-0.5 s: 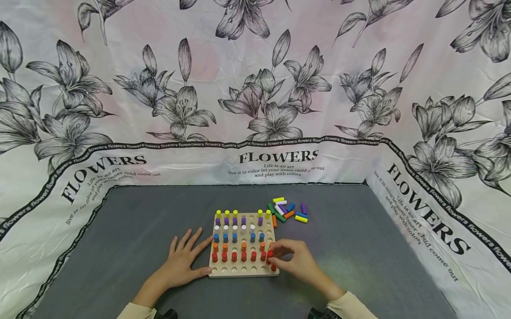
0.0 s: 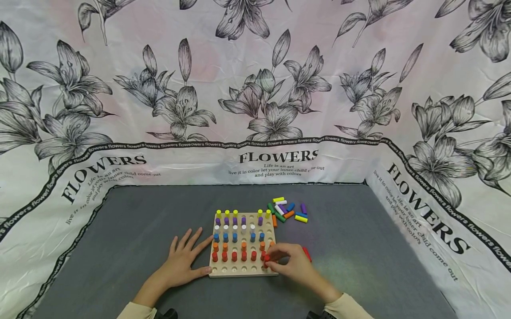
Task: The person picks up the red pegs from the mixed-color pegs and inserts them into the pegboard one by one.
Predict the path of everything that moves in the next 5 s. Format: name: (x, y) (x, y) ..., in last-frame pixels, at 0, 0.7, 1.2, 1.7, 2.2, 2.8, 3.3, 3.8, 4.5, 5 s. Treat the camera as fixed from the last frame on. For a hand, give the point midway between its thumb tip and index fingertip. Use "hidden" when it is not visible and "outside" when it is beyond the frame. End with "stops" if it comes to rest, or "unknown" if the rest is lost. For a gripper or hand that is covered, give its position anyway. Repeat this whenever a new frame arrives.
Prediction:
right hand: (269, 258) (267, 262) (267, 262) (267, 263) (268, 262) (282, 248) (299, 241) (308, 246) stops

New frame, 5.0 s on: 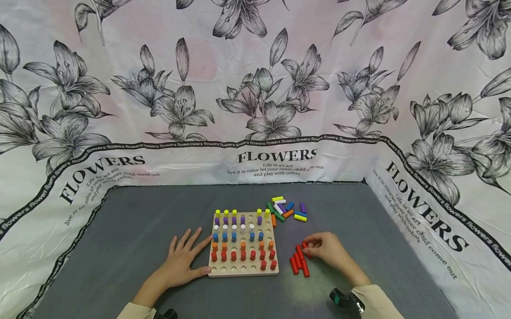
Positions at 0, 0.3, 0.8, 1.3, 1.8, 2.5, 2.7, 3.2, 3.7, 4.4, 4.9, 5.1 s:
red peg: (306, 248) (305, 247) (302, 243) (292, 242) (279, 246) (269, 249) (266, 250) (265, 250) (260, 254) (256, 259) stops
right hand: (306, 245) (306, 245) (304, 242) (294, 242) (281, 246) (271, 249) (268, 249) (266, 250) (261, 252) (258, 260) stops

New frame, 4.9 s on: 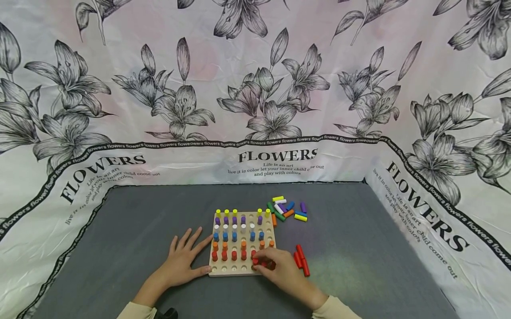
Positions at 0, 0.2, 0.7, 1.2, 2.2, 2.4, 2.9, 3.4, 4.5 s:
red peg: (300, 252) (300, 252) (300, 252) (300, 252) (300, 252) (300, 252) (300, 252) (301, 250) (298, 241)
right hand: (257, 261) (256, 261) (255, 263) (257, 261) (285, 238) (292, 238) (302, 241) (301, 246) (299, 240)

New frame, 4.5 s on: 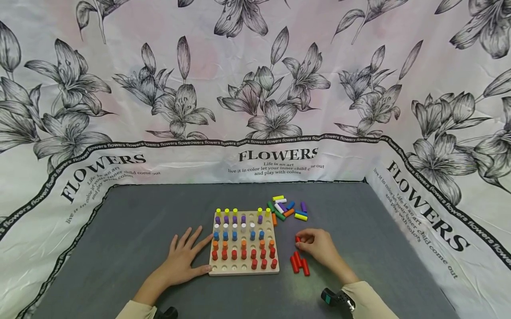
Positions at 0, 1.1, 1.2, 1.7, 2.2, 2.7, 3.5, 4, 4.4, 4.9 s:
red peg: (299, 240) (282, 239) (278, 239) (262, 246) (250, 253) (245, 257) (244, 260) stops
right hand: (299, 239) (281, 240) (278, 239) (263, 246) (251, 253) (247, 256) (245, 261) stops

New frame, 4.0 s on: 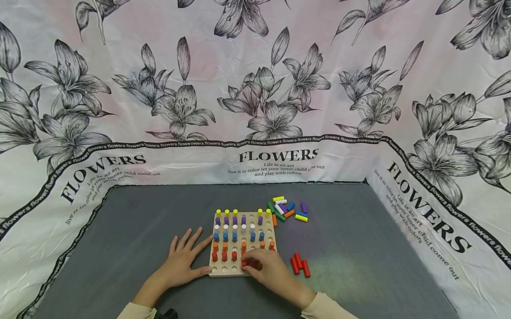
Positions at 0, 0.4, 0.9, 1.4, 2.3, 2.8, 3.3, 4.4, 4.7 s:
red peg: (306, 269) (306, 269) (306, 269) (306, 269) (306, 269) (306, 269) (306, 268) (305, 259) (305, 258)
right hand: (245, 264) (245, 265) (246, 263) (249, 259) (290, 246) (301, 254) (305, 263) (306, 257) (306, 257)

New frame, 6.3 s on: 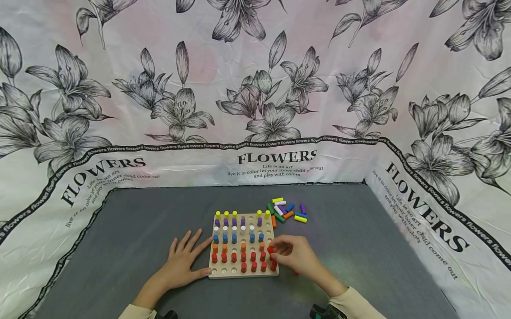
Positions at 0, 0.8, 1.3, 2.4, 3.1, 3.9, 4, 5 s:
red peg: (271, 251) (257, 251) (248, 252) (235, 260) (234, 265) stops
right hand: (273, 250) (259, 251) (250, 251) (237, 261) (236, 264) (236, 265) (236, 265) (245, 256)

